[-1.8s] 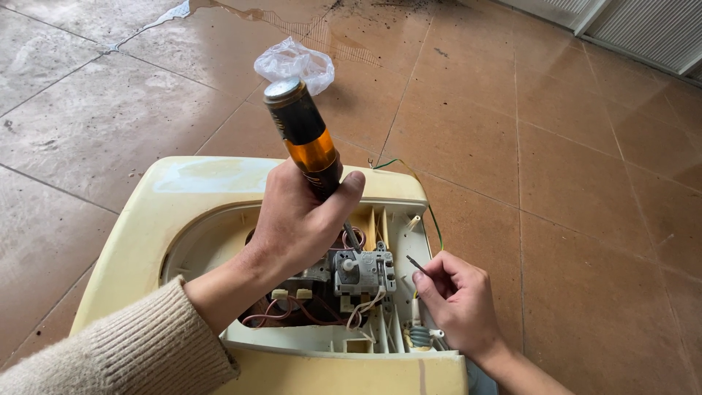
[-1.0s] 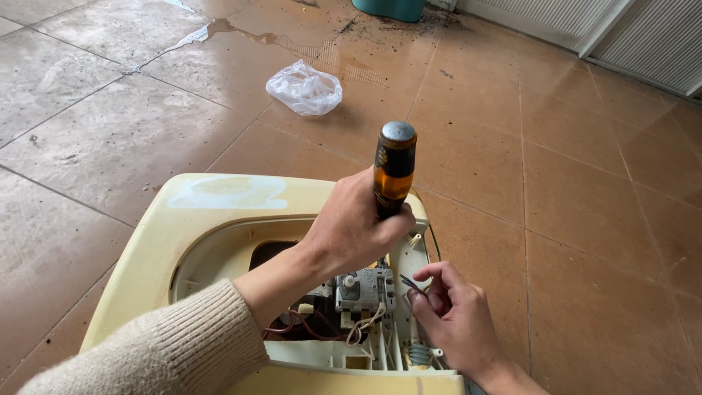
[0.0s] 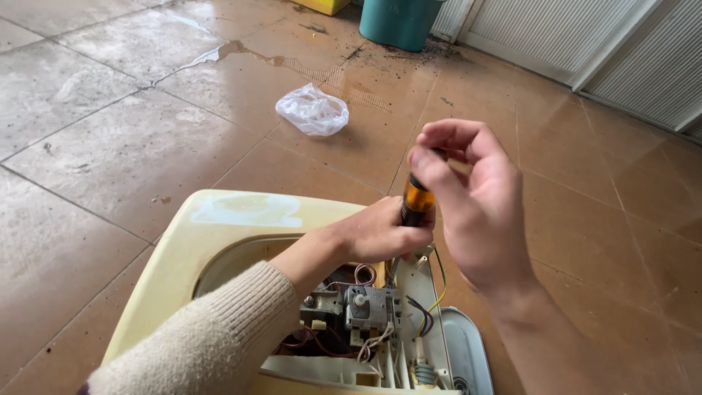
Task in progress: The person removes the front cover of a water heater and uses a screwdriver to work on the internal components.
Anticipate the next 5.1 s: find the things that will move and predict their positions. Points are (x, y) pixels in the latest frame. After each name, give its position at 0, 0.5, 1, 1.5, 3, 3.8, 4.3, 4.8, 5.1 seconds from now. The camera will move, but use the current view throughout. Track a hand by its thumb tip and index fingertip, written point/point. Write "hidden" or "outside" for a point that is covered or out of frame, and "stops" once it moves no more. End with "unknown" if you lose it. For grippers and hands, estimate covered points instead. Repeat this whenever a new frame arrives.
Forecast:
screwdriver with amber and black handle: (415, 208) (419, 228) (431, 218) (429, 216) (420, 221) (406, 213) (422, 220) (427, 224) (445, 221)
left hand: (426, 241)/(419, 242) (428, 250)/(399, 249) (431, 242)/(424, 234) (428, 243)/(435, 224) (406, 252)/(417, 228) (435, 227)/(417, 203) (438, 241)/(422, 204) (446, 249)/(428, 203) (435, 229)/(456, 182)
right hand: (419, 161)/(427, 129) (418, 157)/(443, 194) (441, 184)/(457, 151) (446, 196)/(452, 169) (412, 237)/(412, 230) (398, 249)/(416, 234) (396, 246)/(411, 224) (400, 242)/(428, 220) (438, 248)/(421, 230)

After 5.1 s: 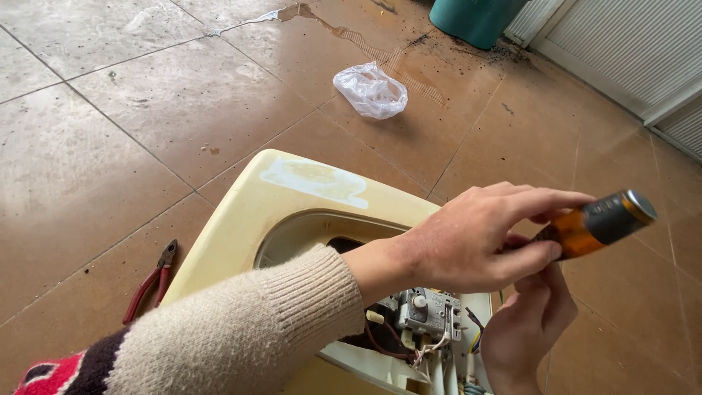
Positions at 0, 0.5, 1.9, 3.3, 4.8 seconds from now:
screwdriver with amber and black handle: (552, 241) (539, 243) (526, 234) (454, 165) (457, 184)
left hand: (553, 249)/(587, 201) (565, 272)/(557, 209) (559, 253)/(566, 216) (505, 146)/(464, 151) (498, 164)/(462, 170)
right hand: (527, 268)/(506, 243) (497, 249)/(517, 256) (514, 261)/(507, 257) (442, 274)/(469, 312) (452, 271)/(474, 296)

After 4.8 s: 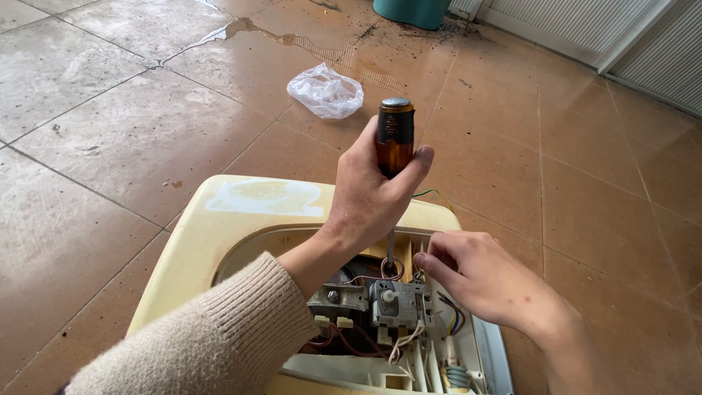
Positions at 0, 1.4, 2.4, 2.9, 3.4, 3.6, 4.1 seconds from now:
screwdriver with amber and black handle: (394, 176) (387, 178) (365, 160) (358, 150) (327, 135) (314, 134) (318, 133)
left hand: (427, 149)/(396, 161) (423, 163)/(401, 163) (392, 126)/(371, 141) (381, 116)/(363, 129) (344, 98)/(332, 111) (325, 94)/(321, 105) (328, 94)/(320, 105)
right hand: (417, 258)/(442, 278) (500, 380)/(498, 384) (423, 333)/(407, 286) (377, 337)/(364, 316) (351, 325)/(341, 315) (351, 323)/(341, 319) (343, 331)/(338, 311)

